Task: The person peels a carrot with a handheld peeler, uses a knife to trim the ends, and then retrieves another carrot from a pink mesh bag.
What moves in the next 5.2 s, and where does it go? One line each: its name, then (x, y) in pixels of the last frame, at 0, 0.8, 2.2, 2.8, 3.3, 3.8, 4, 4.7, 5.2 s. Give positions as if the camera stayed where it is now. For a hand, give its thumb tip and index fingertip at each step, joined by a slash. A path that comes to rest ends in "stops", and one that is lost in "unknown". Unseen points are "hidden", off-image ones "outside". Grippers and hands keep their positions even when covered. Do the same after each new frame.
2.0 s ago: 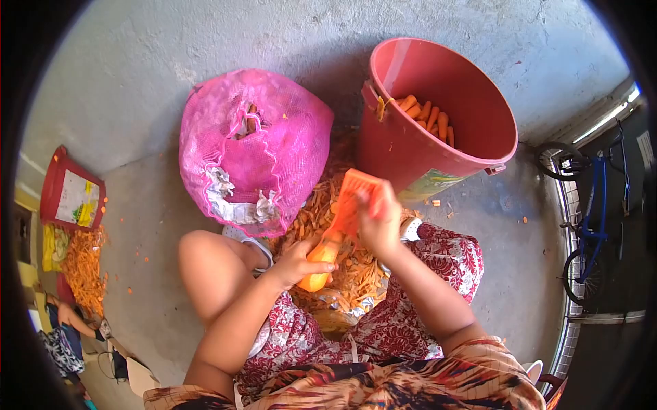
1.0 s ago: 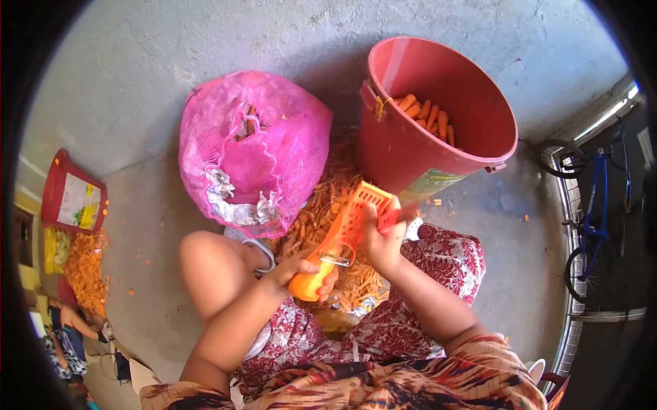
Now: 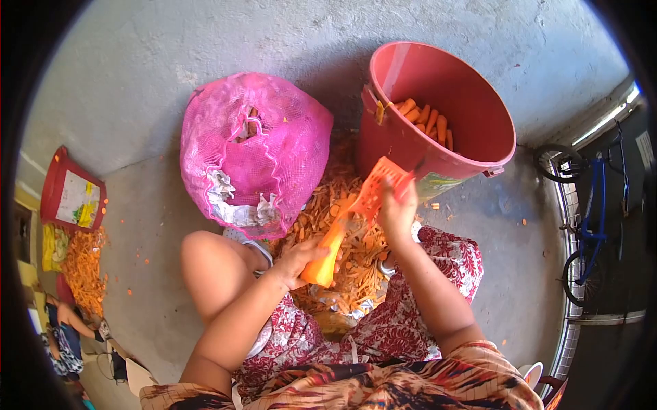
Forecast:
long tapered carrot: (328, 249) (327, 251) (338, 256) (336, 252) (311, 233) (313, 245) (314, 255) (315, 274) (284, 229)
orange peeler with grater: (377, 189) (401, 173) (418, 169) (399, 182) (371, 239) (365, 251) (364, 252) (367, 256) (370, 264)
red-handled knife: (411, 176) (438, 168) (448, 163) (424, 175) (362, 215) (350, 224) (350, 227) (343, 231) (343, 246)
left hand: (326, 251)/(337, 239) (314, 280)/(342, 263) (330, 288)/(343, 266) (337, 264)/(331, 249) (316, 227)/(317, 240) (319, 235)/(319, 254) (317, 239)/(319, 267) (328, 265)/(319, 286) (293, 218)/(291, 221)
right hand: (384, 181)/(386, 179) (411, 164)/(413, 162) (431, 155)/(434, 157) (409, 169)/(414, 173) (364, 223)/(362, 216) (355, 237)/(356, 231) (353, 240)/(350, 233) (353, 245)/(350, 243) (363, 253)/(366, 253)

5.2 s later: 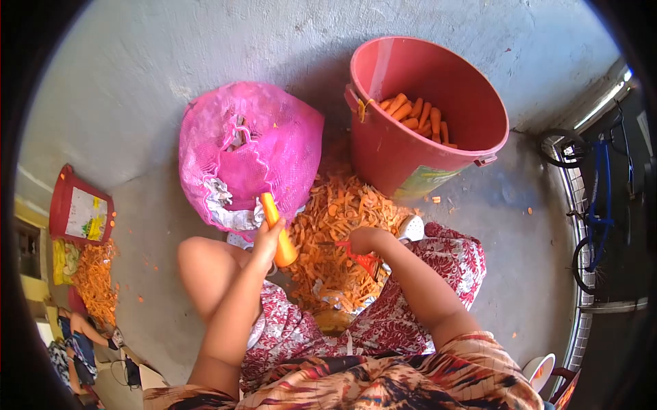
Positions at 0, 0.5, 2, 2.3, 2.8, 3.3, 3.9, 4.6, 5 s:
long tapered carrot: (277, 231) (366, 122) hidden hidden hidden hidden hidden hidden hidden
thick carrot: hidden hidden hidden hidden hidden (245, 160) (284, 218) (312, 233) (314, 235)
orange peeler with grater: (365, 260) (372, 258) (362, 247) (362, 246) (360, 240) (351, 237) (356, 186) (316, 205) (315, 208)
red-handled knife: (338, 244) (349, 240) (323, 231) (322, 228) (325, 222) (323, 215) (380, 160) (346, 170) (346, 173)
left hand: (284, 219)/(284, 223) (370, 145)/(372, 116) (282, 107)/(279, 105) (280, 95)/(276, 95) (267, 101)/(265, 102) (204, 186)/(228, 171) (270, 220)/(298, 211) (299, 207)/(317, 202) (300, 209)/(321, 206)
right hand: (358, 250)/(361, 250) (367, 249)/(368, 249) (348, 229)/(350, 224) (347, 228)/(349, 223) (346, 224)/(347, 219) (345, 222)/(344, 215) (360, 168)/(357, 172) (320, 179)/(319, 181) (320, 182)/(321, 185)

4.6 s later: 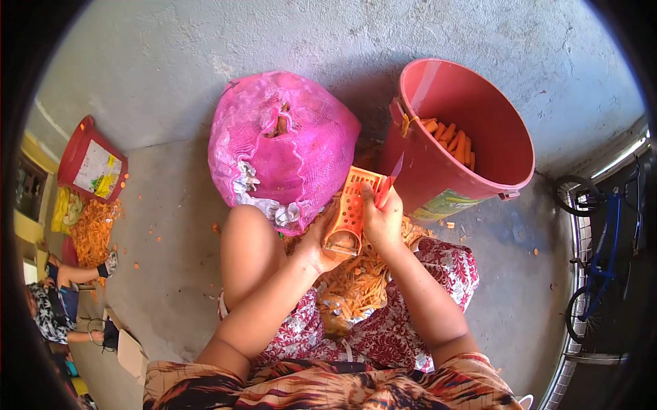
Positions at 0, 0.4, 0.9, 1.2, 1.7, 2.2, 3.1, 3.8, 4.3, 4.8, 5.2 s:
thick carrot: (342, 234) (343, 236) (346, 229) (340, 237) (343, 245) (342, 245) (348, 244) (340, 257) (346, 245) (338, 261) (348, 251)
orange peeler with grater: (354, 207) (353, 210) (402, 179) (360, 206) (349, 216) (358, 213) (411, 180) (347, 225) (418, 176) (340, 232) (418, 180)
red-handled knife: (390, 179) (390, 182) (444, 163) (398, 175) (373, 196) (397, 188) (450, 170) (383, 209) (453, 169) (373, 209) (460, 164)
left hand: (334, 206)/(353, 205) (334, 209)/(355, 209) (331, 214)/(355, 222) (334, 215)/(353, 216) (335, 217)/(352, 217) (332, 221)/(356, 227) (335, 231)/(361, 247) (334, 224)/(353, 224) (331, 230)/(355, 240) (331, 230)/(349, 230) (336, 234)/(356, 246)
right hand: (364, 182)/(361, 184) (364, 186)/(363, 188) (420, 161)/(414, 163) (371, 180)/(370, 183) (354, 195)/(356, 200) (366, 191)/(370, 202) (431, 165)/(427, 178) (353, 207)/(358, 207) (436, 159)/(433, 167) (344, 211)/(348, 212) (434, 162)/(431, 171)

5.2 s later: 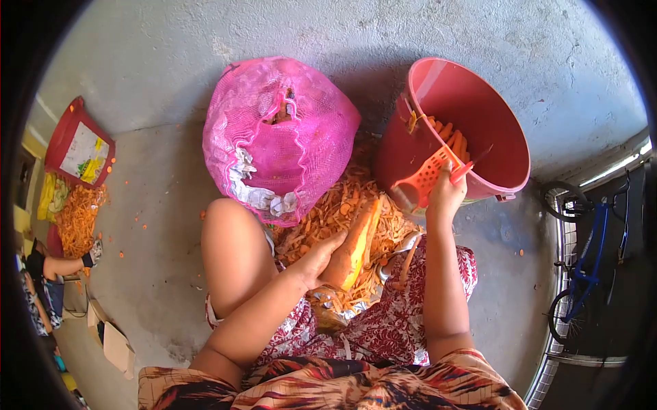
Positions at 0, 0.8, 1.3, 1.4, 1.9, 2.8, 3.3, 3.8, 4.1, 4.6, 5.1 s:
thick carrot: (354, 245) (346, 238) (347, 252) (357, 248) (342, 256) (336, 237) (346, 253) (341, 256) (338, 259) (347, 248) (345, 249)
orange peeler with grater: (427, 177) (400, 191) (375, 198) (415, 172) (354, 221) (359, 216) (376, 196) (352, 217) (344, 228) (398, 184) (390, 185)
red-handled knife: (469, 165) (444, 177) (407, 185) (449, 163) (390, 196) (401, 190) (409, 181) (391, 193) (377, 205) (434, 172) (430, 170)
left hand: (343, 228)/(362, 241) (343, 222)/(358, 233) (340, 223)/(357, 230) (348, 233)/(367, 242) (340, 223)/(358, 227) (333, 212)/(355, 218) (342, 228)/(362, 241) (335, 218)/(354, 225) (334, 219)/(352, 221) (341, 224)/(357, 236) (345, 223)/(360, 233)
right hand: (444, 161)/(439, 169) (415, 173)/(415, 181) (389, 181)/(389, 185) (435, 154)/(432, 159) (359, 200)/(359, 203) (367, 193)/(365, 194) (391, 181)/(390, 188) (360, 195)/(358, 196) (348, 207)/(351, 209) (417, 167)/(414, 171) (405, 170)/(403, 171)

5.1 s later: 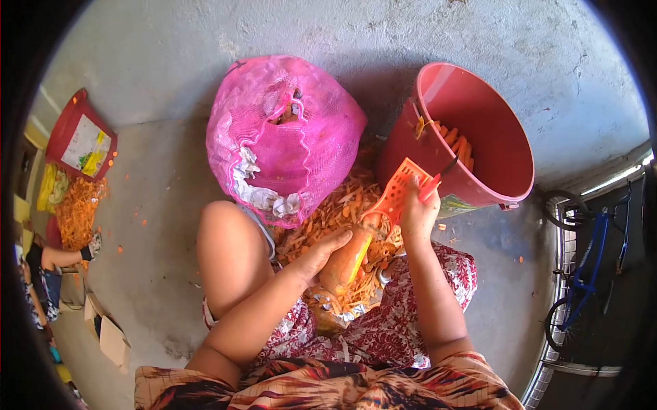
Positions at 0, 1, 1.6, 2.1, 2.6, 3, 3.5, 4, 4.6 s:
orange peeler with grater: (396, 192) (407, 185) (428, 180) (383, 194) (352, 224) (426, 177) (358, 219) (390, 195) (353, 224)
red-handled knife: (437, 178) (440, 179) (464, 176) (420, 174) (384, 198) (459, 173) (394, 198) (423, 185) (387, 206)
left hand: (350, 229)/(365, 239) (350, 227)/(369, 238) (353, 229)/(371, 243) (340, 218)/(361, 231) (335, 214)/(354, 214) (349, 229)/(367, 245) (339, 216)/(357, 221) (346, 221)/(364, 230) (336, 217)/(351, 218)
right hand: (412, 177)/(409, 178) (425, 171)/(421, 177) (453, 166)/(446, 170) (394, 178)/(393, 177) (356, 207)/(357, 199) (441, 164)/(440, 165) (362, 204)/(362, 196) (401, 182)/(402, 181) (358, 210)/(360, 200)

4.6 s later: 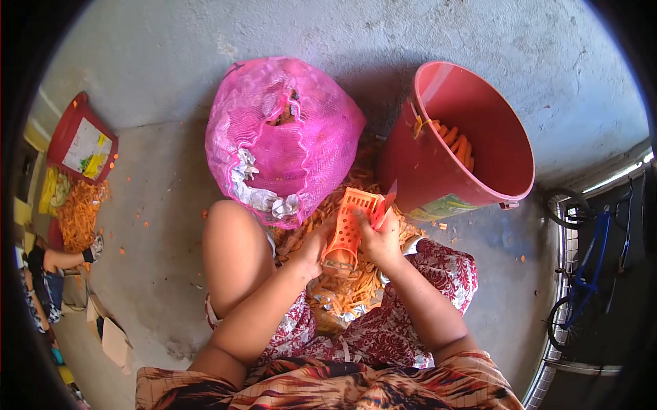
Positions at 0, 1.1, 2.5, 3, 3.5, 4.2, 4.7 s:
thick carrot: (340, 259) (353, 249) (348, 243) (345, 252) (358, 246) (360, 245) (350, 240)
orange peeler with grater: (350, 224) (402, 188) (382, 197) (364, 211) (413, 180) (420, 182) (437, 178)
red-handled knife: (384, 207) (441, 178) (421, 178) (404, 189) (447, 171) (465, 171) (483, 173)
left hand: (334, 218)/(349, 219) (349, 222)/(370, 238) (342, 220)/(359, 231) (342, 214)/(359, 219) (353, 223)/(371, 231) (365, 247)/(371, 232) (362, 254)/(362, 231)
right hand: (355, 211)/(357, 201) (422, 174)/(419, 178) (396, 180)/(394, 181) (372, 195)/(373, 191) (424, 169)/(425, 170) (444, 165)/(440, 169) (460, 164)/(455, 162)

